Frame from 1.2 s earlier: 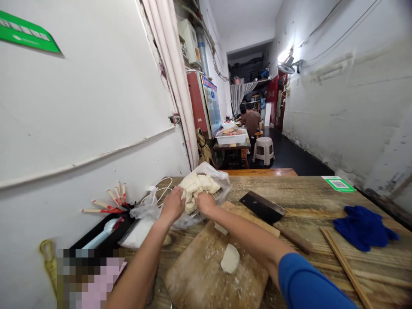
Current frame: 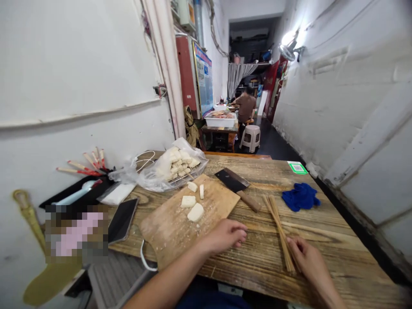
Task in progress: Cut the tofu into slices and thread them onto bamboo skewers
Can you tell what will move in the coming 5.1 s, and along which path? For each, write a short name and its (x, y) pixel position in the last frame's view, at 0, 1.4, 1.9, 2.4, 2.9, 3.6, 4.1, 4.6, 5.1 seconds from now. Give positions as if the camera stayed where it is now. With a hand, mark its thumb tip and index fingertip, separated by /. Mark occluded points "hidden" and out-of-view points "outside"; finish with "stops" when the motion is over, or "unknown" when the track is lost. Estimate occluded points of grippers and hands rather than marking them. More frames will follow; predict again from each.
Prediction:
large rounded tofu slice: (196, 212) (196, 212) (195, 213) (192, 207) (189, 205) (189, 207) (190, 208) (196, 208) (200, 209)
left hand: (245, 232)/(251, 232) (281, 243)/(287, 232) (198, 217)/(192, 207) (194, 215)/(189, 206) (186, 211)/(188, 202) (184, 208)/(184, 203) (188, 209)/(185, 204) (194, 210)/(190, 206) (198, 212)/(195, 206)

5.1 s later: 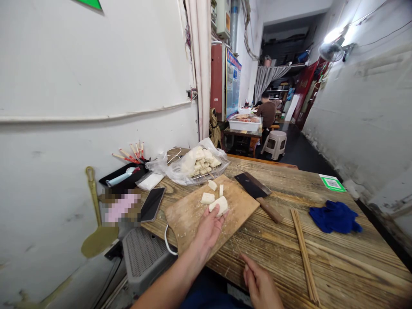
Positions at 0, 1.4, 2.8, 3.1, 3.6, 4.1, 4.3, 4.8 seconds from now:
large rounded tofu slice: (220, 206) (232, 226) (230, 238) (230, 237) (232, 238) (233, 236) (232, 234) (231, 224)
square tofu slice: (207, 198) (209, 198) (210, 198) (212, 199) (213, 201) (216, 204) (218, 206) (224, 211)
single bamboo skewer: (233, 240) (236, 237) (234, 250) (235, 249) (236, 249) (237, 248) (237, 247) (235, 237)
left hand: (219, 207)/(216, 202) (210, 197)/(208, 191) (207, 195)/(208, 193) (209, 197)/(210, 194) (209, 196)/(211, 194) (213, 200)/(215, 198) (215, 201)/(216, 200) (218, 202)/(219, 201)
right hand: (245, 267)/(237, 256) (240, 242)/(234, 245) (240, 257)/(233, 258) (240, 257)/(233, 257) (243, 257)/(234, 255) (245, 256)/(236, 250) (244, 254)/(235, 249) (239, 243)/(233, 240)

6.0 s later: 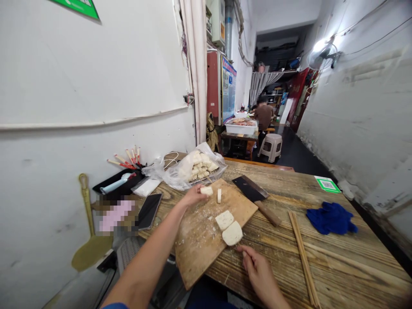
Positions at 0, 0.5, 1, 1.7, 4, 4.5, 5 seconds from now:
small tofu slice: (207, 191) (209, 198) (211, 199) (214, 202) hidden hidden hidden
oval tofu slice: (220, 196) (220, 196) (220, 196) (220, 196) (220, 196) (204, 194) (201, 187)
single bamboo skewer: (238, 245) (236, 247) (236, 248) (234, 246) (206, 176) stops
left hand: (210, 198)/(209, 190) (208, 196)/(210, 194) (209, 198)/(212, 194) (211, 197)/(214, 196) (193, 179)/(194, 181) (185, 175)/(185, 179) (174, 175)/(175, 178)
right hand: (242, 251)/(235, 250) (240, 253)/(233, 253) (240, 254)/(233, 253) (238, 253)/(232, 253) (204, 159)/(206, 159) (211, 200)/(205, 197) (205, 195)/(202, 191)

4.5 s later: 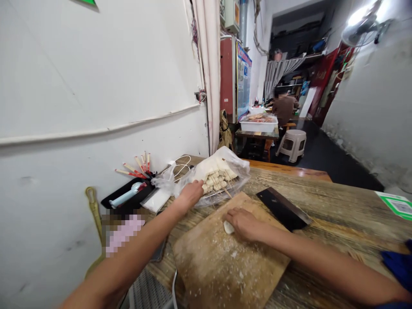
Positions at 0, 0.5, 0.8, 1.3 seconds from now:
oval tofu slice: (229, 227) (223, 216) hidden hidden
clear plastic bag of tofu: (214, 177) (212, 177) (211, 175) (200, 181)
left hand: (199, 191)/(200, 195) (187, 192)/(188, 194) (186, 190)/(187, 193) (187, 203)/(188, 206)
right hand: (236, 229)/(227, 223) (227, 221)/(223, 215) (195, 189)/(195, 187) (222, 175)/(218, 166)

